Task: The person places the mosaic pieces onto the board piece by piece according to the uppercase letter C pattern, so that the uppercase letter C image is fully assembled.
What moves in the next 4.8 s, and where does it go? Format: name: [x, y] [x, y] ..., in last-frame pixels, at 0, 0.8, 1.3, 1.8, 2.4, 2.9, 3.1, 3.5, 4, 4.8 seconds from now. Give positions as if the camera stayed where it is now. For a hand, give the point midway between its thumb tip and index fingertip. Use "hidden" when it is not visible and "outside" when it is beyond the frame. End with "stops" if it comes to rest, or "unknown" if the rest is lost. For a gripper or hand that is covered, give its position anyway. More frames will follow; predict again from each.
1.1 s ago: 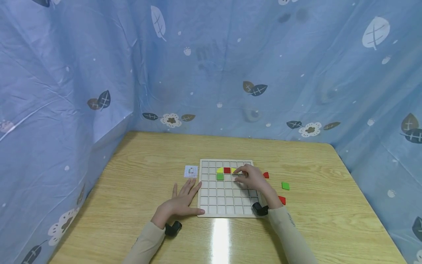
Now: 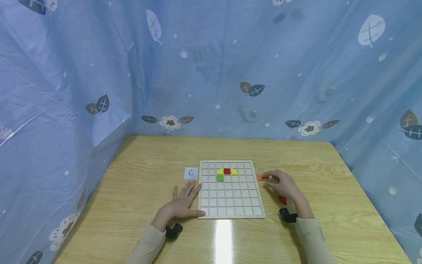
green square mosaic tile: hidden [285, 185] [287, 184] [284, 183] [274, 181] [267, 181] [262, 181] [254, 183] [243, 182] [230, 182]
right hand: [265, 181] [282, 185] [287, 187] [285, 185] [277, 182] [269, 183] [264, 183] [255, 185] [244, 184] [231, 184]

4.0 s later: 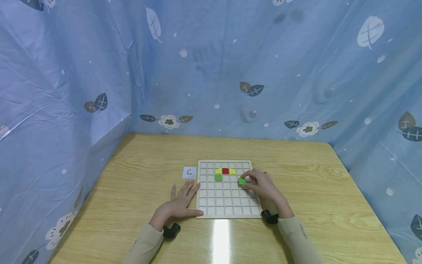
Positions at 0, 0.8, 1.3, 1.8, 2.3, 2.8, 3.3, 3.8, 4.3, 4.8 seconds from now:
green square mosaic tile: [242, 182] [228, 182] [222, 182] [219, 183] stops
right hand: [243, 184] [229, 184] [222, 184] [219, 186] [219, 187] [224, 187] [234, 183] [250, 176] [264, 174] [268, 175]

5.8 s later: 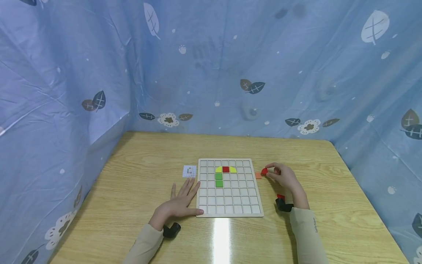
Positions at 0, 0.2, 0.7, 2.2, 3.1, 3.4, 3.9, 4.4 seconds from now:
red quarter-circle mosaic tile: [264, 172] [264, 170] [257, 171] [231, 182] [222, 190] stops
right hand: [268, 172] [267, 171] [260, 171] [233, 182] [223, 189] [223, 189] [224, 193] [222, 194]

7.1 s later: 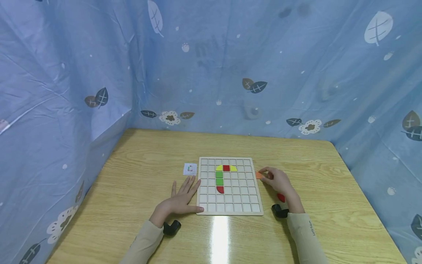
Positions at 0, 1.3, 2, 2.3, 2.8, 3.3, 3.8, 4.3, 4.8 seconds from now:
orange square mosaic tile: [259, 175] [250, 176] [236, 184] [233, 187] [228, 189] stops
right hand: [262, 176] [253, 178] [239, 186] [235, 189] [231, 192] [234, 190] [243, 190] [255, 190] [266, 194]

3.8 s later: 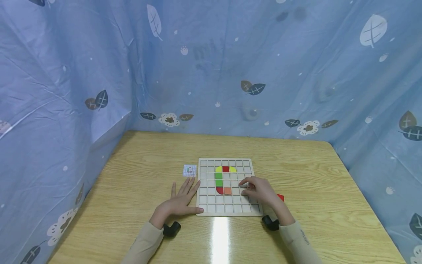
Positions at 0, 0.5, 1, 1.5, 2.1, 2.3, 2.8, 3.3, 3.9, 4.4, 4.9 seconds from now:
red quarter-circle mosaic tile: [282, 197] [282, 197] [282, 197] [282, 197] [283, 195] [282, 194] [278, 193] [267, 189] [253, 188] [245, 188] [238, 190]
right hand: [242, 191] [254, 191] [265, 195] [276, 197] [284, 198] [284, 198] [281, 196] [269, 192] [254, 190] [246, 191] [239, 192]

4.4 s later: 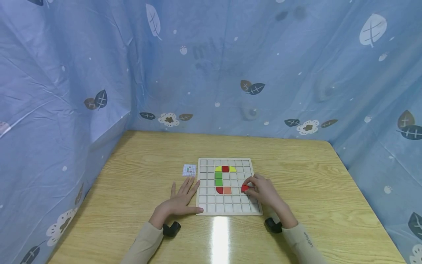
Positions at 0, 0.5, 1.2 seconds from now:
red quarter-circle mosaic tile: [245, 188] [238, 190] [235, 189]
right hand: [246, 190] [239, 191] [236, 192]

